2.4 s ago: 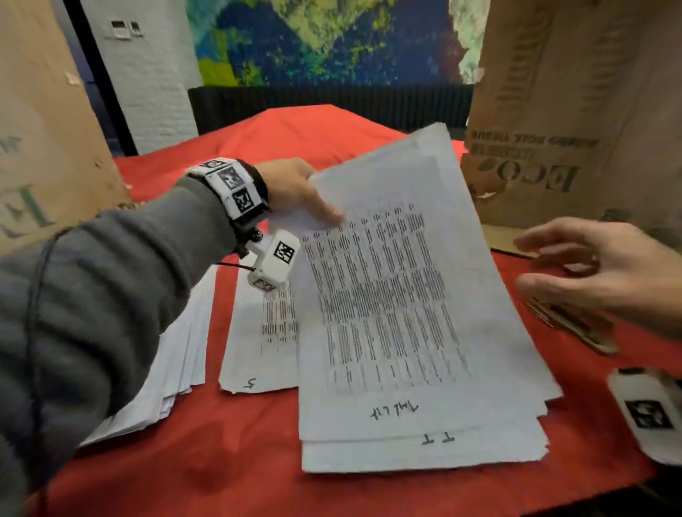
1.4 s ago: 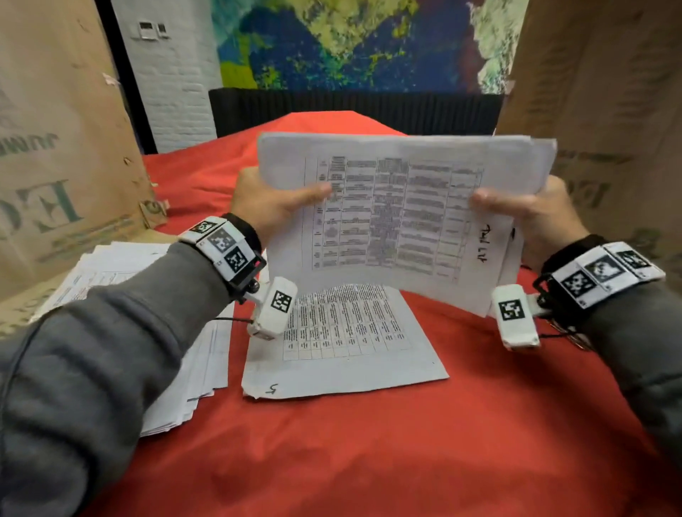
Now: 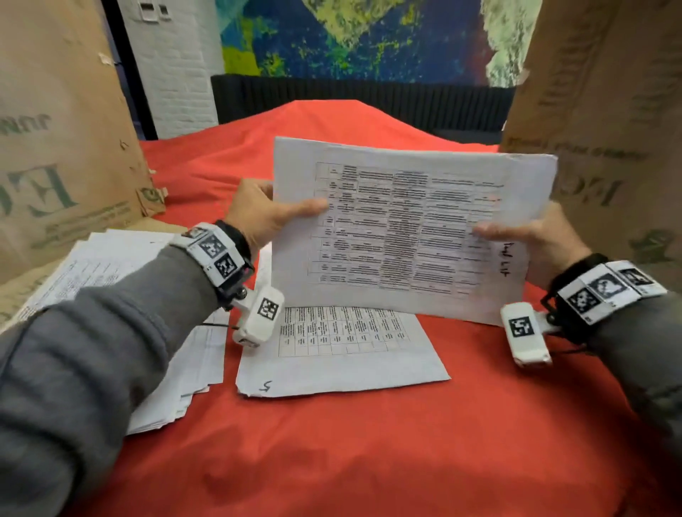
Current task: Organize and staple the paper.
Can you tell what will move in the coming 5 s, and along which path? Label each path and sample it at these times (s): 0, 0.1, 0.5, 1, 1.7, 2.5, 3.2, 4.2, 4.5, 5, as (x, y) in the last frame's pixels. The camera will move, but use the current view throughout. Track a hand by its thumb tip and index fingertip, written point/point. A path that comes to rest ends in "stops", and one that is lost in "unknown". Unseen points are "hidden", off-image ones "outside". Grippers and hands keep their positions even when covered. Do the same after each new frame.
paper set labeled Task List: (405, 229) (404, 218) (404, 217) (409, 221) (413, 154) (435, 113) (410, 157) (398, 327) (409, 325) (410, 319)
beige stapler: (629, 344) (629, 344) (629, 344) (629, 344) (629, 344) (629, 344) hidden (580, 222) (452, 123) (427, 124)
left hand: (330, 205)/(319, 196) (332, 203)/(319, 188) (327, 200)/(318, 177) (329, 210)/(321, 186) (352, 145)/(342, 137) (388, 43)/(381, 48) (371, 121)/(363, 121) (381, 257)/(378, 261) (398, 253)/(387, 262) (394, 249)/(384, 260)
right hand: (475, 227)/(471, 196) (475, 227)/(473, 191) (480, 218)/(472, 189) (479, 227)/(476, 192) (494, 212)/(493, 197) (491, 85)/(498, 67) (440, 144)/(446, 117) (544, 184)/(545, 211) (456, 87)/(454, 107) (426, 97)/(429, 117)

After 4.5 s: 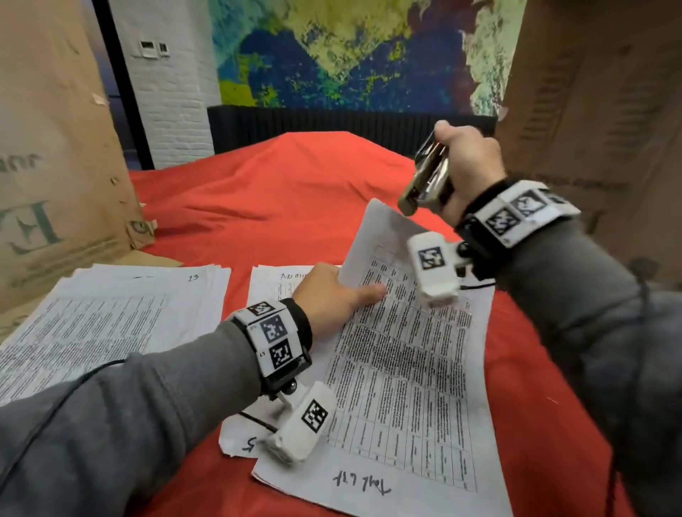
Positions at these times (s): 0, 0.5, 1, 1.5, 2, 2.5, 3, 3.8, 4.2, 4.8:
paper set labeled Task List: (400, 362) (401, 357) (398, 359) (404, 363) (403, 361) (410, 368) (412, 373) (415, 374) (331, 356) (119, 310)
beige stapler: (428, 176) (410, 179) (423, 184) (419, 186) (430, 189) (407, 187) (407, 181) (424, 176) (443, 217) (470, 275)
left hand: (387, 289)/(376, 297) (383, 284)/(373, 295) (383, 285)/(375, 292) (386, 286)/(372, 298) (383, 286)/(373, 294) (400, 290)/(375, 306) (397, 291)/(373, 309) (405, 290)/(375, 309) unknown
right hand: (437, 128)/(436, 147) (409, 138)/(413, 156) (421, 146)/(421, 156) (413, 148)/(415, 160) (432, 153)/(433, 165) (407, 149)/(412, 168) (408, 140)/(407, 163) (434, 127)/(432, 154) unknown

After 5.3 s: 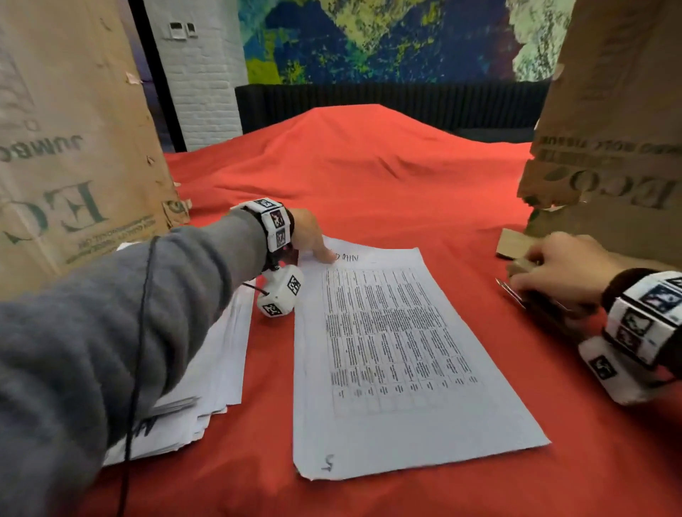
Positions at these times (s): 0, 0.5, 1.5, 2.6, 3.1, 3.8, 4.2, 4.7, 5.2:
paper set labeled ADMIN: (389, 330) (452, 383) (444, 395) stops
beige stapler: (541, 301) (452, 310) (417, 300) (388, 298) (362, 282) (476, 275) (570, 313) (625, 343) (625, 343)
left hand: (332, 260)/(306, 255) (392, 348)/(397, 305) (392, 361)/(399, 310) (388, 360)/(394, 311) (387, 364)/(398, 313) (443, 271)/(435, 268) (480, 263)/(482, 265) (542, 298)/(539, 279) (580, 333)/(567, 319)
right hand: (511, 282)/(538, 289) (423, 284)/(425, 281) (388, 280)/(390, 274) (361, 273)/(360, 272) (340, 259)/(343, 255) (436, 245)/(451, 229) (521, 283)/(535, 269) (563, 291)/(553, 286) (612, 353)/(618, 359)

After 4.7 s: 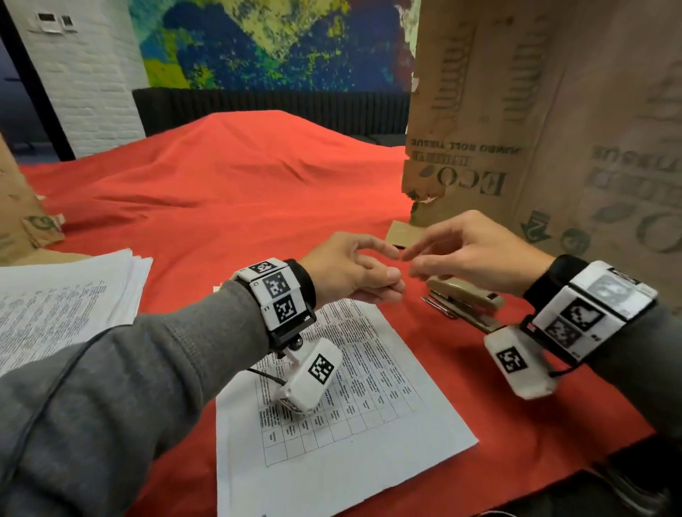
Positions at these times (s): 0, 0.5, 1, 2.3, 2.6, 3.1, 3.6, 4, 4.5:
paper set labeled ADMIN: (330, 384) (330, 384) (330, 384) (330, 384) (311, 367) (335, 374) (298, 165) (271, 176) (281, 234)
left hand: (397, 275)/(396, 259) (427, 299)/(421, 290) (342, 343)/(341, 304) (304, 311)/(298, 276) (296, 314)/(278, 287) (293, 322)/(280, 295) (227, 167)/(225, 158) (214, 185)/(207, 159) (236, 202)/(230, 187)
right hand: (411, 266)/(404, 263) (453, 312)/(456, 316) (450, 343)/(453, 339) outside outside unknown

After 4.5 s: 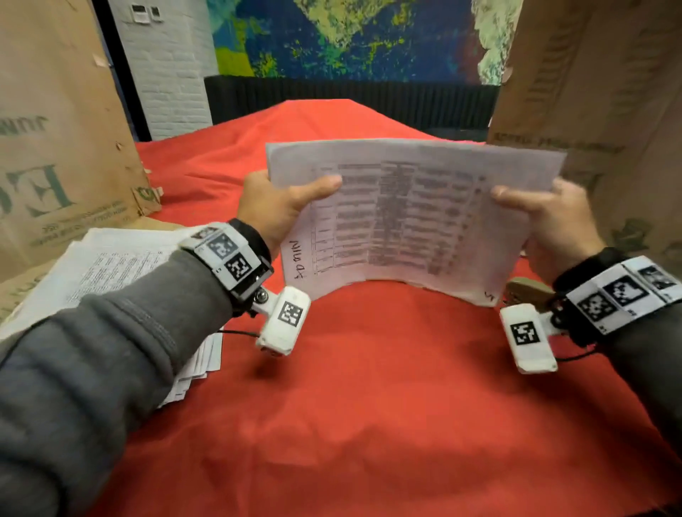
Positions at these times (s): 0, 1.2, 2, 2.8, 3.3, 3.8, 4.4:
paper set labeled ADMIN: (403, 215) (448, 84) (421, 159) (402, 306) (391, 306) (397, 310) (400, 311)
beige stapler: (527, 294) (527, 294) (527, 294) (502, 130) (414, 146) (392, 147) (392, 147)
left hand: (336, 184)/(327, 171) (404, 13)/(373, 34) (373, 105)/(364, 103) (380, 257)/(371, 268) (378, 254)/(371, 262) (376, 266)/(359, 275) (370, 264)/(353, 274)
right hand: (488, 195)/(493, 173) (491, 62)/(488, 38) (449, 159)/(444, 139) (480, 123)/(493, 120) (403, 130)/(411, 126) (383, 123)/(381, 141) (388, 121)/(384, 139)

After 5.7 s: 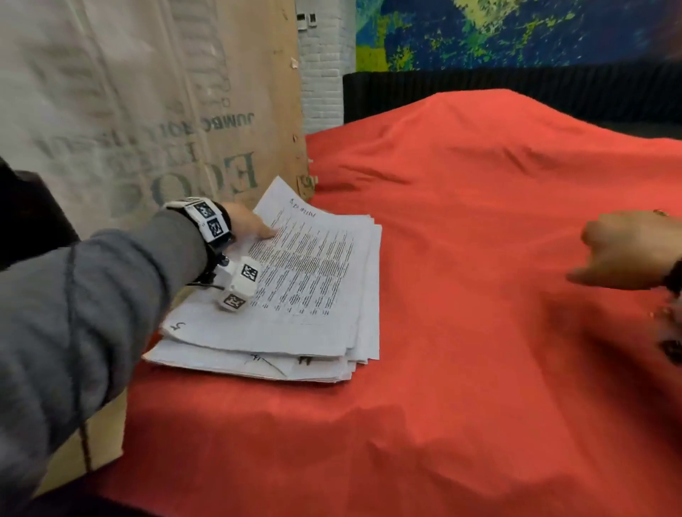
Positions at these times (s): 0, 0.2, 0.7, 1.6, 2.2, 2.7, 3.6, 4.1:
paper set labeled ADMIN: (293, 272) (296, 276) (298, 282) (487, 82) (569, 129) (558, 151) (505, 275) (509, 280)
thick stack of printed papers: (288, 298) (288, 298) (294, 303) (483, 90) (577, 134) (564, 150) (505, 287) (508, 292)
left hand: (281, 233)/(255, 238) (283, 233)/(247, 236) (285, 266)/(255, 250) (451, 22)/(393, 63) (521, 99)/(499, 102) (503, 159)/(488, 151) (470, 271)/(424, 263) (470, 294)/(429, 285)
right hand: (537, 272)/(566, 261) (393, 271)/(412, 275) (334, 266)/(352, 253) (575, 39)/(570, 15) (657, 86)/(668, 73) (637, 137)/(639, 126) (569, 290)/(580, 295) (568, 305)/(599, 298)

